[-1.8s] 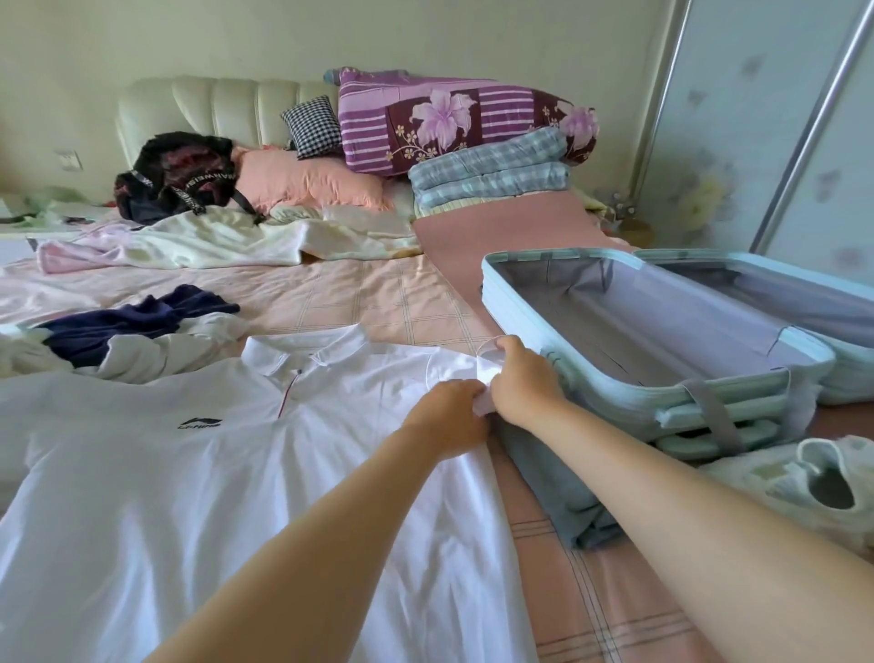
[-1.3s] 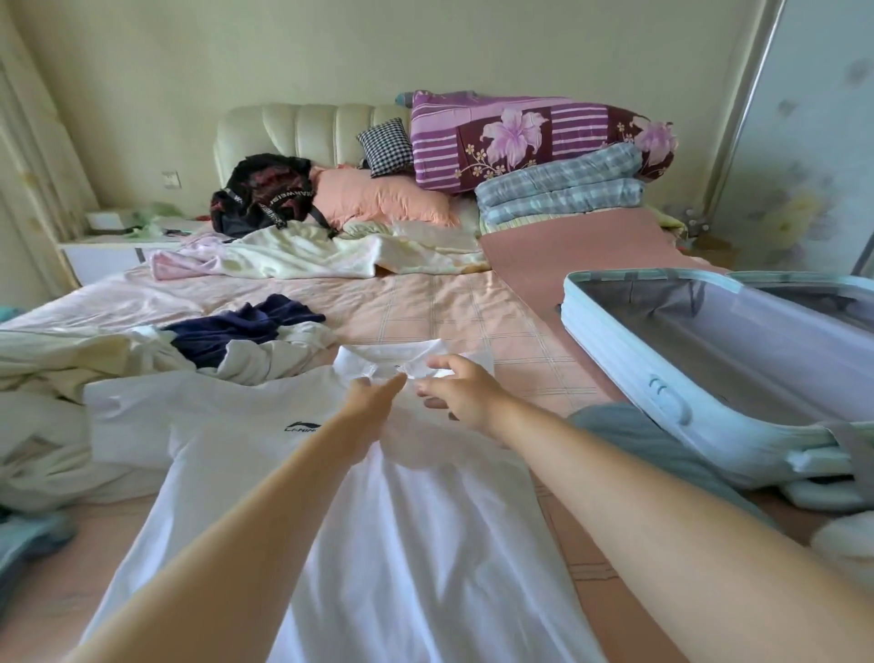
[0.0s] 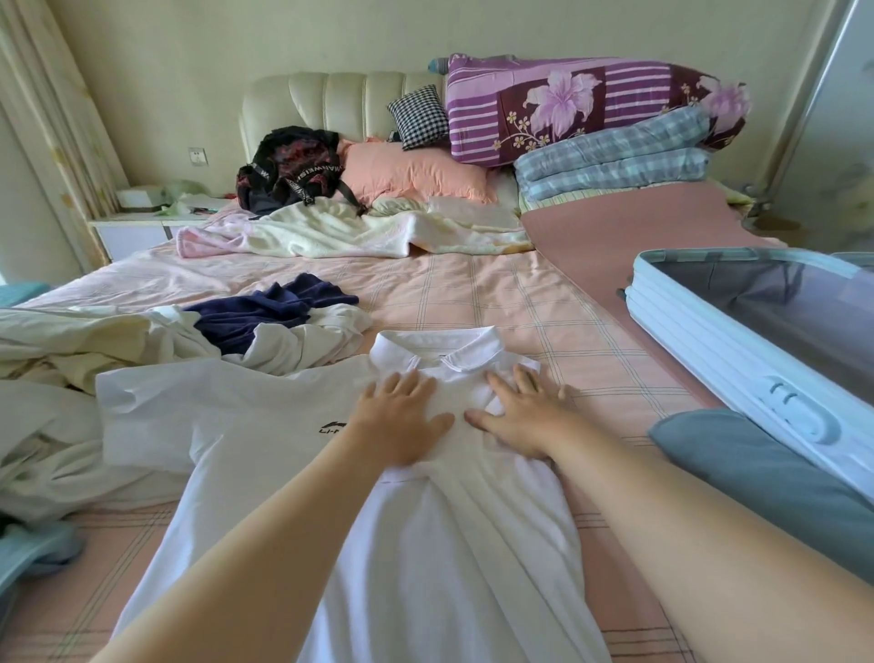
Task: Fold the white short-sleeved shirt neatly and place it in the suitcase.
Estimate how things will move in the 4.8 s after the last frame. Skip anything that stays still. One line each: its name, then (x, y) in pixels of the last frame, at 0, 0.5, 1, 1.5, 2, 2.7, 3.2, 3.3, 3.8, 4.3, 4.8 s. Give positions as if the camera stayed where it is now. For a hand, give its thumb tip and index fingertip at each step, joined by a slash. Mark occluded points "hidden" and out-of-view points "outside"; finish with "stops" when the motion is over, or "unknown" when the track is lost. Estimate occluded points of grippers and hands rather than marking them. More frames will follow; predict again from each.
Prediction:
white short-sleeved polo shirt: (396, 506) (391, 554) outside outside outside outside outside outside outside (399, 604) (388, 534)
left hand: (449, 411)/(429, 376) (444, 467)/(476, 441) outside outside outside outside unknown
right hand: (466, 410)/(490, 367) (498, 455)/(497, 418) outside outside outside outside unknown

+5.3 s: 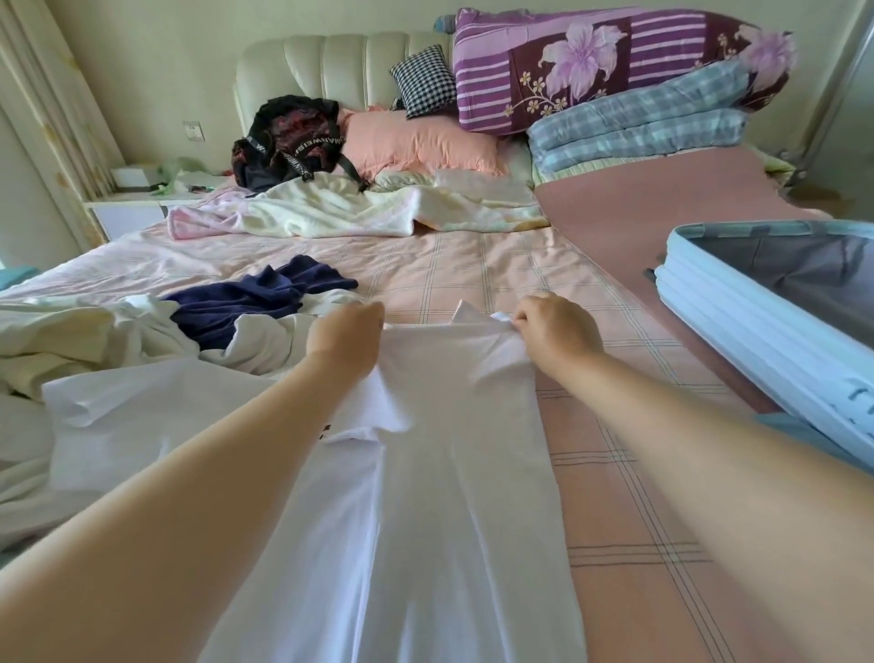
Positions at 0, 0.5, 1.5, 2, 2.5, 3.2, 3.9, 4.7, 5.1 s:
white short-sleeved polo shirt: (417, 499) (411, 508) (369, 517) (426, 510) (436, 505) (438, 499) (405, 617) outside outside
left hand: (356, 331)/(369, 321) (390, 388)/(396, 350) (244, 271)/(249, 261) (400, 439)/(412, 422) (346, 352)/(383, 331) (404, 394)/(413, 376) (355, 557)/(355, 471) unknown
right hand: (526, 323)/(526, 332) (451, 393)/(458, 366) (355, 302)/(333, 312) (442, 392)/(430, 340) (533, 412)/(504, 442) (472, 374)/(457, 366) (502, 532)/(466, 476) outside outside

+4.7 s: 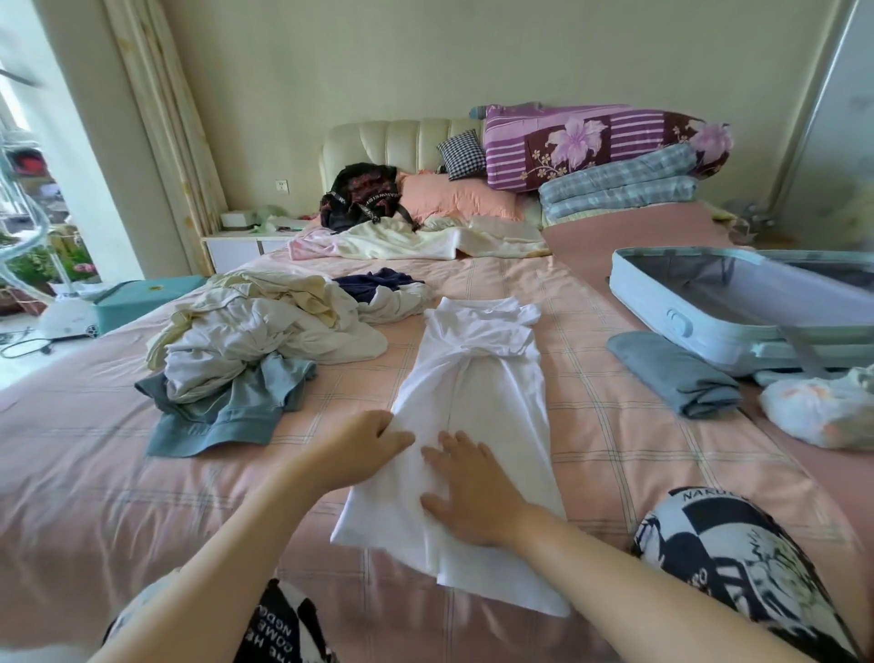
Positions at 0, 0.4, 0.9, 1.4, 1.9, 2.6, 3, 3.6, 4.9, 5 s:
white short-sleeved polo shirt: (467, 424) (477, 429) (480, 432) (483, 438) (482, 442) (481, 444) (483, 444) (503, 398) (487, 399) (488, 394)
left hand: (412, 435)/(387, 449) (439, 480)/(439, 484) (444, 495)/(427, 487) (438, 554)/(440, 552) (419, 560)/(410, 551) (431, 511)/(432, 511) (401, 529)/(448, 516) (453, 369)/(452, 383) (432, 356)/(430, 344) (437, 344)/(437, 336)
right hand: (428, 490)/(429, 442) (484, 463)/(485, 446) (516, 454)/(523, 480) (467, 570)/(480, 546) (459, 564)/(464, 555) (484, 515)/(481, 512) (563, 540)/(508, 511) (552, 378)/(542, 388) (535, 363)/(524, 356) (533, 364)/(519, 346)

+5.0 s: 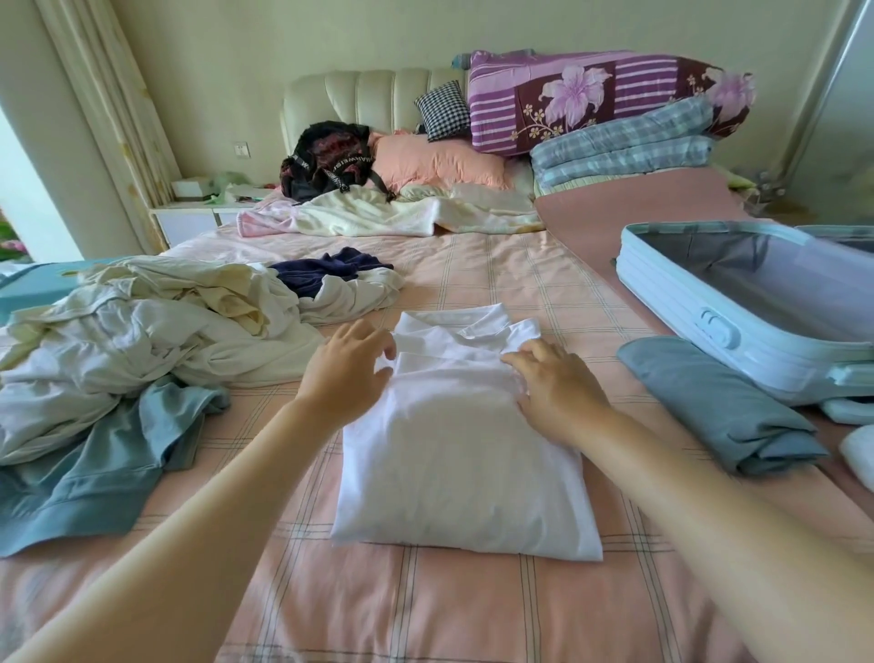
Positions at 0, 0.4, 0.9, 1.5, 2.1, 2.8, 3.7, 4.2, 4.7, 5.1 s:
white short-sleeved polo shirt: (462, 435) (456, 439) (459, 437) (480, 425) (482, 413) (475, 411) (488, 405) (481, 412) (482, 417) (484, 393)
left hand: (392, 366)/(390, 355) (379, 563)/(362, 514) (380, 567)/(397, 473) (389, 401)/(394, 391) (464, 401)/(463, 383) (460, 497)/(461, 405) (445, 363)/(457, 353) (487, 401)/(499, 395) (440, 475)/(440, 417) (424, 366)/(408, 352)
right hand: (523, 391)/(505, 364) (527, 570)/(534, 516) (560, 538)/(510, 480) (579, 399)/(600, 396) (504, 409)/(503, 375) (526, 476)/(490, 398) (541, 359)/(526, 367) (503, 386)/(478, 382) (558, 460)/(533, 425) (549, 365)/(567, 354)

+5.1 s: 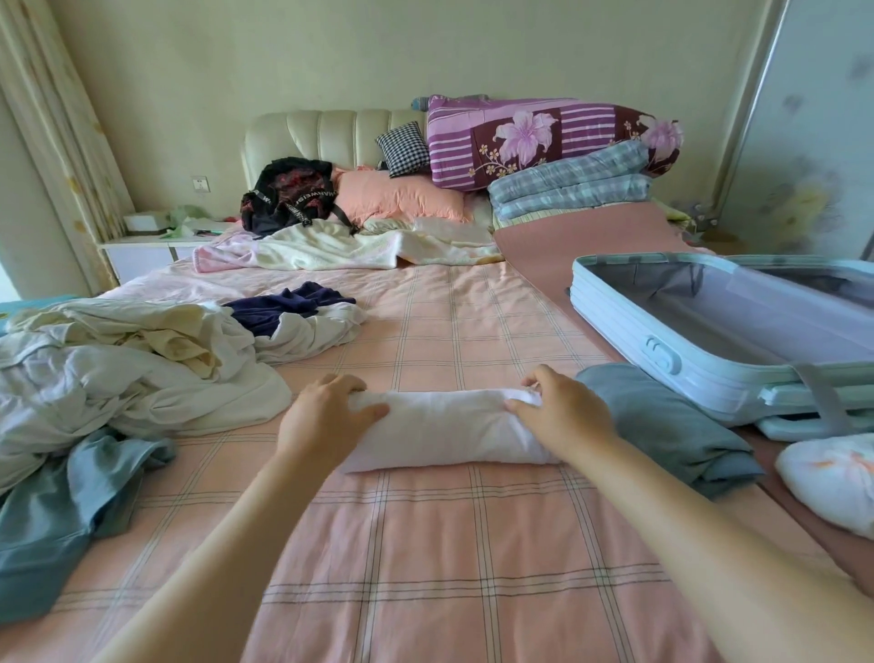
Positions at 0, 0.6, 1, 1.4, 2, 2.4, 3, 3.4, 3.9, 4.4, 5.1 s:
white short-sleeved polo shirt: (444, 429) (442, 432) (436, 432) (433, 505) (429, 511) (594, 409) (667, 419) (653, 436) (642, 433) (591, 419) (555, 406)
folded gray-blue garment: (669, 427) (669, 427) (669, 427) (669, 427) (669, 427) (669, 427) (669, 427) (669, 427) (649, 446) (628, 467) (586, 439)
left hand: (381, 405)/(365, 391) (432, 436)/(415, 406) (373, 457)/(403, 408) (351, 435)/(388, 398) (393, 445)/(388, 410) (542, 375)/(535, 338) (636, 366)/(639, 352) (632, 367)/(621, 360) (631, 391)/(608, 373) (593, 394)/(590, 373) (533, 450)/(546, 377)
right hand: (507, 398)/(524, 386) (467, 424)/(465, 395) (514, 450)/(468, 403) (435, 474)/(467, 488) (419, 465)/(420, 413) (594, 373)/(595, 341) (679, 388)/(667, 382) (668, 400)/(662, 380) (655, 402)/(652, 378) (618, 415)/(623, 383) (618, 448)/(597, 383)

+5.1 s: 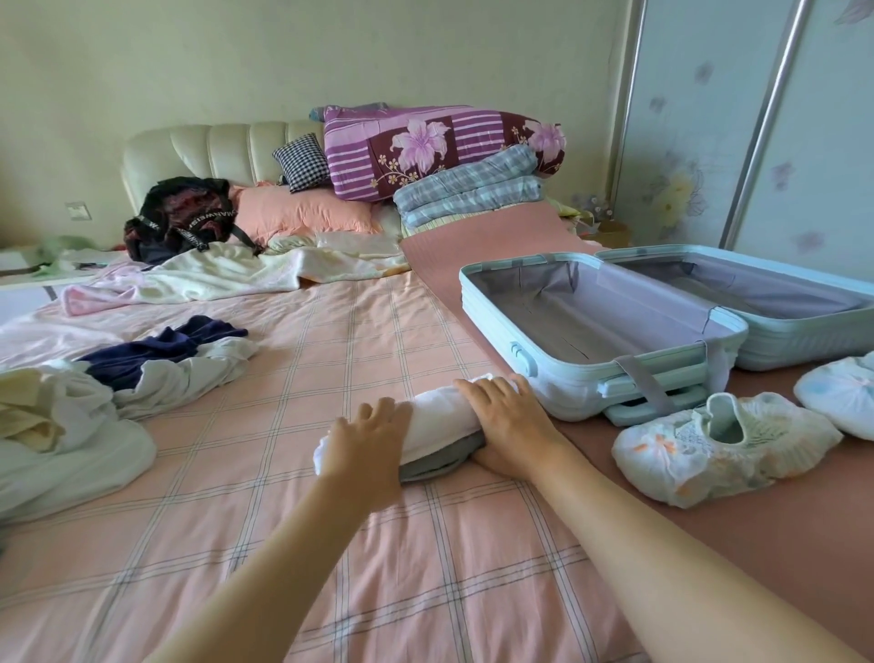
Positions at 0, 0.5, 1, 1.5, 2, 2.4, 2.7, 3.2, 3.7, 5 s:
white short-sleeved polo shirt: (421, 427) (429, 370) (592, 288) (594, 335) (590, 342) (585, 341) (559, 342) (535, 342) (537, 347) (540, 346)
folded gray-blue garment: (437, 459) (437, 391) (606, 301) (613, 351) (614, 358) (615, 353) (617, 348) (569, 333) (565, 337) hidden
left hand: (399, 474)/(408, 399) (409, 408)/(413, 352) (574, 313)/(578, 269) (591, 316)/(586, 322) (590, 329)/(571, 326) (565, 320)/(551, 330) (547, 309)/(547, 296) (524, 304)/(522, 290) (515, 288)/(521, 276) (523, 322)/(525, 309)
right hand: (482, 458)/(462, 396) (481, 397)/(454, 346) (638, 317)/(616, 277) (616, 309)/(623, 318) (622, 311)/(645, 303) (577, 318)/(582, 325) (548, 312)/(554, 321) (557, 310)/(559, 310) (526, 316)/(528, 331) (532, 324)/(540, 301)

